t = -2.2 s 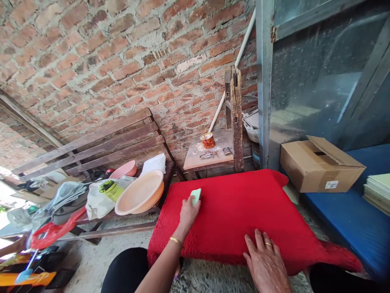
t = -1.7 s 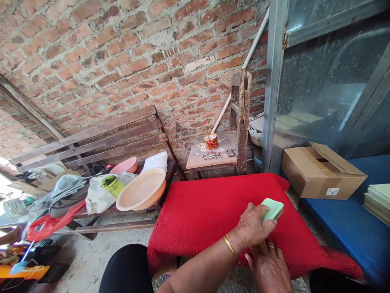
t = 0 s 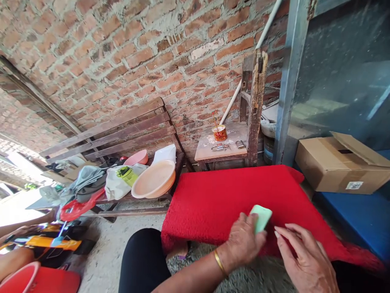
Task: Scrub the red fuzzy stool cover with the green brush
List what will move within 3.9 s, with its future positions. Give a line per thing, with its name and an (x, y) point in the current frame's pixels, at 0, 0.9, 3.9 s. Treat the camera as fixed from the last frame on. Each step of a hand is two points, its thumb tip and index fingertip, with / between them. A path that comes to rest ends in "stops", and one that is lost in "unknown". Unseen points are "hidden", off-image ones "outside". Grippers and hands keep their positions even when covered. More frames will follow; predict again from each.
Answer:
light green scrub brush: hidden (234, 206) (261, 189)

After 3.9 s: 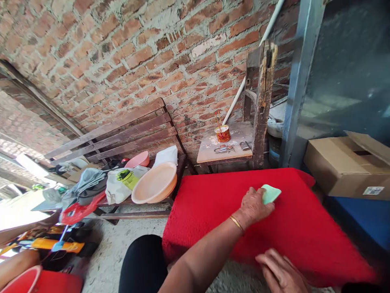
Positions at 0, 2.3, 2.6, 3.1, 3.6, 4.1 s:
light green scrub brush: (269, 195) (271, 240) (293, 244) (346, 255) (293, 241) (267, 226)
left hand: (269, 203)/(260, 189) (228, 259)/(230, 230) stops

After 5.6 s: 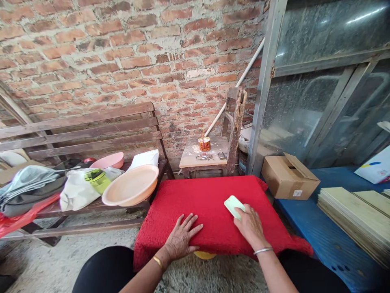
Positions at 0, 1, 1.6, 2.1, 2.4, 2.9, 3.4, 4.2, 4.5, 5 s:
light green scrub brush: (235, 208) (269, 207) (283, 213) (275, 217) (260, 218) (270, 220) (283, 222) (250, 224) (282, 223) (289, 229)
right hand: (240, 216)/(237, 209) (264, 212)/(268, 209) (273, 216)/(279, 212) (274, 225)/(275, 219) (260, 227)/(260, 221) (270, 227)/(271, 222) (281, 227)/(283, 223) (253, 233)/(251, 225) (280, 229)/(282, 223) (290, 236)/(289, 225)

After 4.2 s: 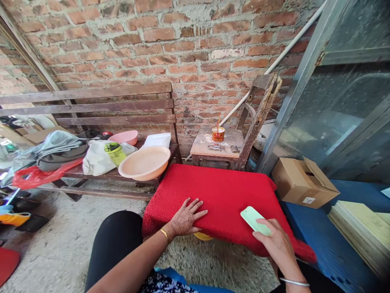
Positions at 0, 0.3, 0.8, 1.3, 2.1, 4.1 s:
light green scrub brush: (255, 221) (291, 227) (297, 234) (309, 245) (279, 237) (299, 239)
right hand: (257, 230)/(256, 222) (288, 232)/(290, 227) (297, 241)/(297, 230) (312, 253)/(309, 239) (288, 251)/(280, 233) (299, 248)/(298, 240)

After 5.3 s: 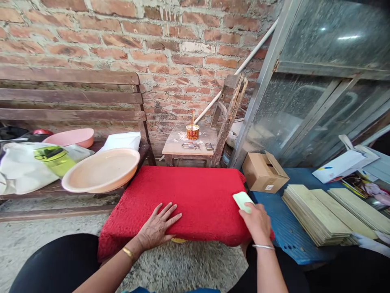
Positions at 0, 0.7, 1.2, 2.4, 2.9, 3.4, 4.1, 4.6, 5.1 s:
light green scrub brush: (244, 202) (250, 201) (207, 191) (207, 187) (231, 182) (248, 185) (243, 176) (242, 177) (213, 172)
right hand: (243, 210)/(244, 204) (244, 206)/(248, 202) (210, 200)/(210, 195) (209, 194)/(209, 189) (228, 187)/(231, 184) (241, 186)/(247, 186) (240, 178)/(244, 177) (239, 179)/(242, 179) (213, 177)/(214, 174)

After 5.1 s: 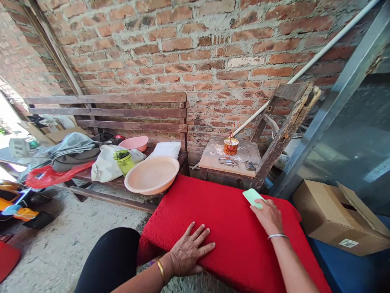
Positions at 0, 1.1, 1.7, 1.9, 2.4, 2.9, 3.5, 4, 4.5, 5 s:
light green scrub brush: (254, 199) hidden (274, 227) (317, 247) (275, 231) (262, 227) (277, 234) (316, 249) (299, 247) (263, 244)

